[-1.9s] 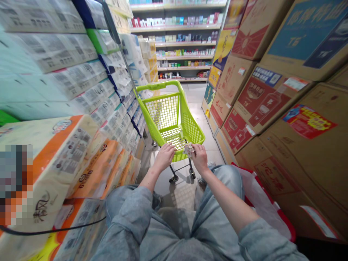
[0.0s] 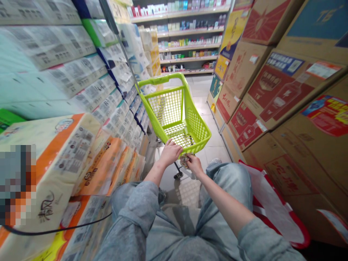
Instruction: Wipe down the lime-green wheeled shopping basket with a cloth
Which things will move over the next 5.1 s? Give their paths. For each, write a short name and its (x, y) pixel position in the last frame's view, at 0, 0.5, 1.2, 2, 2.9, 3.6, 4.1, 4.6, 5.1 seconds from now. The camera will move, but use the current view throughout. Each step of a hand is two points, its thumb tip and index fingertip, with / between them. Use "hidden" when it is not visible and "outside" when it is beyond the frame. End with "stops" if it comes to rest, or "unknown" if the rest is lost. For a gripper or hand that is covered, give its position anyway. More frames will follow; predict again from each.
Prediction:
lime-green wheeled shopping basket: (175, 117) (174, 117) (173, 118) (175, 122) (175, 122) (172, 122) stops
crumpled grey-white cloth: (184, 161) (186, 158) (185, 150) (191, 149) (197, 149) (197, 149) (196, 142) stops
left hand: (183, 149)/(182, 152) (183, 149)/(182, 152) (181, 150)/(180, 153) (187, 156)/(186, 156) (189, 152)/(188, 150) (186, 145)/(185, 144) (189, 144)/(188, 144) stops
right hand: (187, 160)/(184, 156) (190, 158)/(187, 158) (187, 152)/(184, 148) (190, 150)/(188, 148) (198, 149)/(195, 147) (198, 148)/(195, 144) (196, 142)/(196, 144) (198, 143)/(195, 143) (196, 140)/(195, 143)

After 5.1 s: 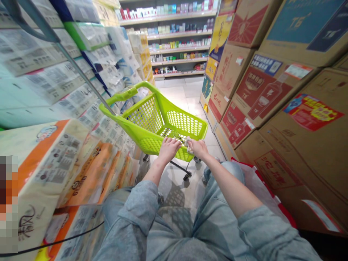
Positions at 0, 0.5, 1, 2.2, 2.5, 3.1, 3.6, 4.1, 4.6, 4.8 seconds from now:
lime-green wheeled shopping basket: (161, 125) (161, 124) (162, 123) (160, 124) (160, 125) (159, 127) (158, 130) stops
crumpled grey-white cloth: (189, 144) (192, 152) (190, 161) (190, 149) (189, 143) (194, 143) (184, 138) (194, 140) (175, 140) (173, 142)
left hand: (182, 146)/(180, 146) (183, 145)/(181, 145) (183, 144)/(182, 145) (182, 144)/(184, 138) (180, 145)/(183, 135) (161, 138)/(161, 137) (168, 140)/(167, 140) (161, 142)/(162, 139) (160, 142)/(161, 142) (160, 142)/(160, 143)
right hand: (188, 141)/(188, 144) (196, 155)/(194, 147) (193, 161)/(190, 158) (192, 149)/(190, 147) (189, 143)/(189, 146) (195, 141)/(195, 145) (183, 139)/(184, 138) (195, 138)/(195, 139) (176, 139)/(176, 138) (175, 142)/(174, 140)

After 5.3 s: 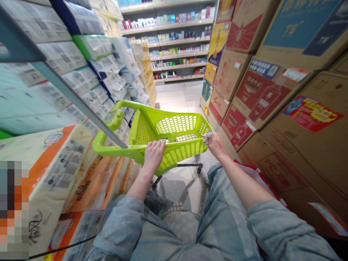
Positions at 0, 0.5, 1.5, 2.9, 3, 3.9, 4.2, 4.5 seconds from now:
crumpled grey-white cloth: (208, 138) (210, 142) (212, 137) (191, 142) (192, 141) (174, 145) (176, 143) (169, 144)
left hand: (165, 147)/(166, 142) (158, 146)/(157, 146) (162, 145)/(161, 145) (159, 147)/(159, 139) (155, 147)/(156, 142) (152, 148)/(152, 144) (156, 146)/(155, 144) (157, 147)/(158, 143)
right hand: (209, 137)/(206, 136) (213, 138)/(215, 138) (212, 136)/(211, 136) (191, 141)/(189, 141) (192, 140)/(191, 141) (176, 146)/(172, 144) (176, 142)/(174, 138) (172, 143)/(169, 141)

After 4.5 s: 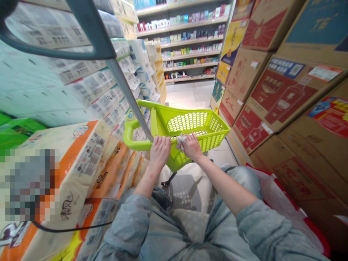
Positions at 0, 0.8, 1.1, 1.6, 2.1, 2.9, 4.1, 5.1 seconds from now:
crumpled grey-white cloth: (181, 142) (180, 141) (178, 143) (195, 139) (195, 140) (173, 141) (191, 145) (183, 152)
left hand: (170, 143)/(170, 140) (166, 145)/(168, 139) (165, 146)/(167, 139) (164, 145)/(164, 137) (162, 145)/(155, 135) (164, 143)/(161, 138) stops
right hand: (183, 141)/(181, 139) (182, 141)/(180, 138) (181, 143)/(178, 140) (197, 139)/(195, 137) (196, 139)/(195, 137) (174, 142)/(172, 141) (189, 142)/(190, 141) (185, 148)/(183, 148)

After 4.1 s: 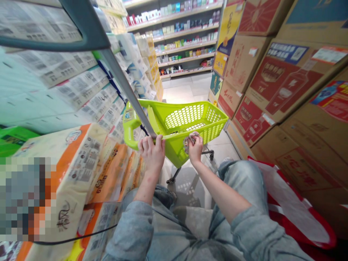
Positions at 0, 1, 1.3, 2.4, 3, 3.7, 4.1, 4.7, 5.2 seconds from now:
crumpled grey-white cloth: (190, 142) (182, 151) (200, 142) (193, 148) (191, 150) (191, 152) (188, 153) (187, 156) (186, 156)
right hand: (188, 140)/(189, 138) (184, 146)/(182, 146) (203, 139)/(203, 137) (195, 147)/(193, 144) (192, 150)/(191, 151) (191, 152)/(188, 150) (189, 154)/(185, 152) (188, 156)/(184, 153) (187, 158)/(184, 156)

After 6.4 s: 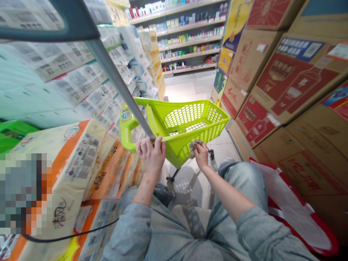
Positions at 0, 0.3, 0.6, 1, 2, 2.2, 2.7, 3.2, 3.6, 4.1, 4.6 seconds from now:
crumpled grey-white cloth: (194, 148) (197, 145) (196, 148) (202, 140) (202, 140) (194, 147) (186, 149) (182, 156) (175, 145) (167, 132) (160, 135)
left hand: (163, 144)/(160, 138) (162, 144)/(158, 139) (161, 144)/(158, 139) (161, 144)/(157, 139) (162, 145)/(157, 139) (163, 145)/(157, 140) (163, 145)/(158, 140) (162, 144)/(157, 139) (163, 145)/(157, 138) (160, 148)/(152, 135) (160, 150)/(148, 134)
right hand: (196, 147)/(192, 144) (199, 145)/(195, 142) (197, 147)/(194, 146) (203, 140)/(203, 138) (200, 141)/(202, 140) (191, 147)/(192, 147) (186, 152)/(187, 149) (180, 158)/(180, 156) (175, 145)/(176, 142) (170, 138)/(167, 137) (167, 141)/(160, 136)

